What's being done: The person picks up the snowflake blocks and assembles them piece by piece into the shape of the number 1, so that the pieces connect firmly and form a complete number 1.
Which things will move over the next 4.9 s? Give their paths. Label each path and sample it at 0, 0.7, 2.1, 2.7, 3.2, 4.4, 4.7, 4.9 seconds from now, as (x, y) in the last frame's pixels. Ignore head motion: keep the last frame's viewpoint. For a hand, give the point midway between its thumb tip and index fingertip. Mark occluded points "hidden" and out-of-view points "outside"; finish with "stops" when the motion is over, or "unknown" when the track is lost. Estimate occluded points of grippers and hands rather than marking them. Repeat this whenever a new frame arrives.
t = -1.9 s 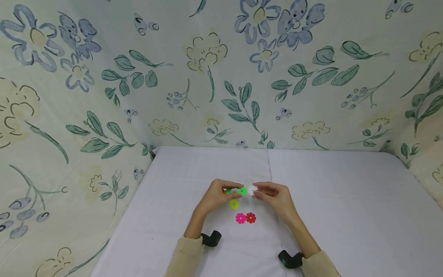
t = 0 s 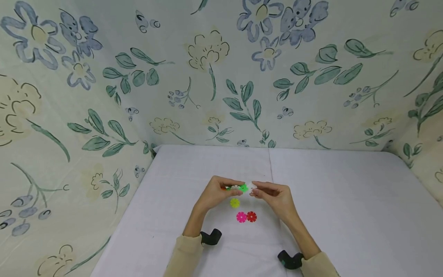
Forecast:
white snowflake block: (251, 187) (249, 189) (249, 189) (248, 191) (247, 191) (242, 192) stops
right hand: (258, 188) (256, 190) (257, 187) (255, 189) (256, 190) (255, 217) stops

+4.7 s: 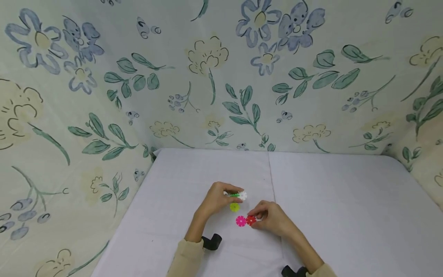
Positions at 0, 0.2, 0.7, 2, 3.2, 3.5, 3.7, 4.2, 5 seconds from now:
red snowflake block: (251, 220) (252, 220) (254, 212) (253, 194) (250, 197) (249, 197) (249, 196) (251, 194) (247, 196)
right hand: (254, 222) (254, 222) (255, 212) (257, 194) (255, 196) (254, 196) (254, 196) stops

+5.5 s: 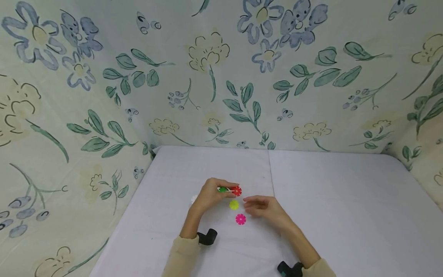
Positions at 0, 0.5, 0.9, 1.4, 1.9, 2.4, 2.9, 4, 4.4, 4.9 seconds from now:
pink snowflake block: (241, 219) (241, 219) (241, 219) (240, 220) (240, 218) (246, 207) (253, 196) (252, 193) (251, 194) (249, 196)
right hand: (250, 206) (246, 215) (244, 220) (243, 221) (243, 220) (251, 206) (258, 195) stops

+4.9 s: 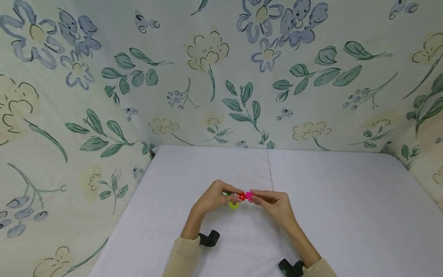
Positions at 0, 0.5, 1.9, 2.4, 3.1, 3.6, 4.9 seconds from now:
green, white and orange snowflake block chain: (226, 194) (227, 193) (227, 193) (226, 192) (222, 194) (201, 199) (190, 197)
red snowflake block: (242, 196) (243, 197) (243, 195) (241, 193) (239, 193) (234, 193) (222, 190)
pink snowflake block: (248, 195) (249, 196) (248, 194) (248, 194) (247, 195) (243, 195) (230, 192)
left hand: (246, 198) (246, 199) (249, 196) (251, 194) (252, 197) (247, 196) (235, 192)
right hand: (256, 196) (255, 197) (255, 195) (254, 195) (256, 193) (254, 194) (238, 204)

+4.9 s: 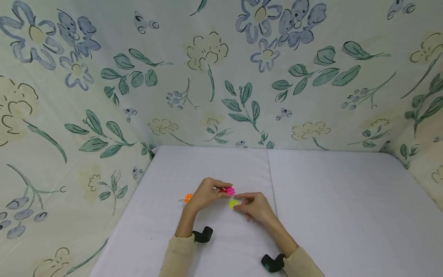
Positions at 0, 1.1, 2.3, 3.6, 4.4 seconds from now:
red snowflake block: (222, 190) (223, 191) (225, 190) (231, 190) (232, 189)
pink snowflake block: (230, 192) (230, 192) (233, 192) (239, 192) (240, 192)
yellow snowflake block: (233, 204) (234, 205) (243, 195) (246, 190) (246, 190)
left hand: (235, 192) (235, 193) (238, 193) (243, 194) (244, 193)
right hand: (238, 204) (237, 207) (248, 196) (253, 192) (253, 192)

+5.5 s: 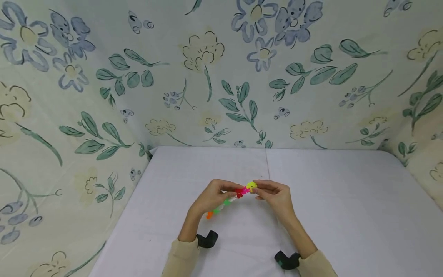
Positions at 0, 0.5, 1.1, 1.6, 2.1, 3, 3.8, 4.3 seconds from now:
green, white and orange snowflake block chain: (217, 210) (222, 217) (230, 212) (230, 211) (239, 210) (245, 209) (248, 207) (246, 205)
white snowflake block: (233, 199) (235, 198) (238, 190) (238, 189) (242, 187) (245, 186) stops
red snowflake block: (240, 193) (240, 191) (241, 183) (241, 181) (244, 180) stops
pink snowflake block: (246, 190) (245, 186) (244, 178) (244, 177) (247, 173) stops
yellow snowflake block: (251, 186) (249, 181) (247, 171) (247, 170) (249, 167) (246, 165) (248, 163) (247, 166)
left hand: (244, 192) (244, 191) (243, 183) stops
right hand: (258, 186) (258, 183) (247, 189) (246, 190) (251, 187) (254, 185) stops

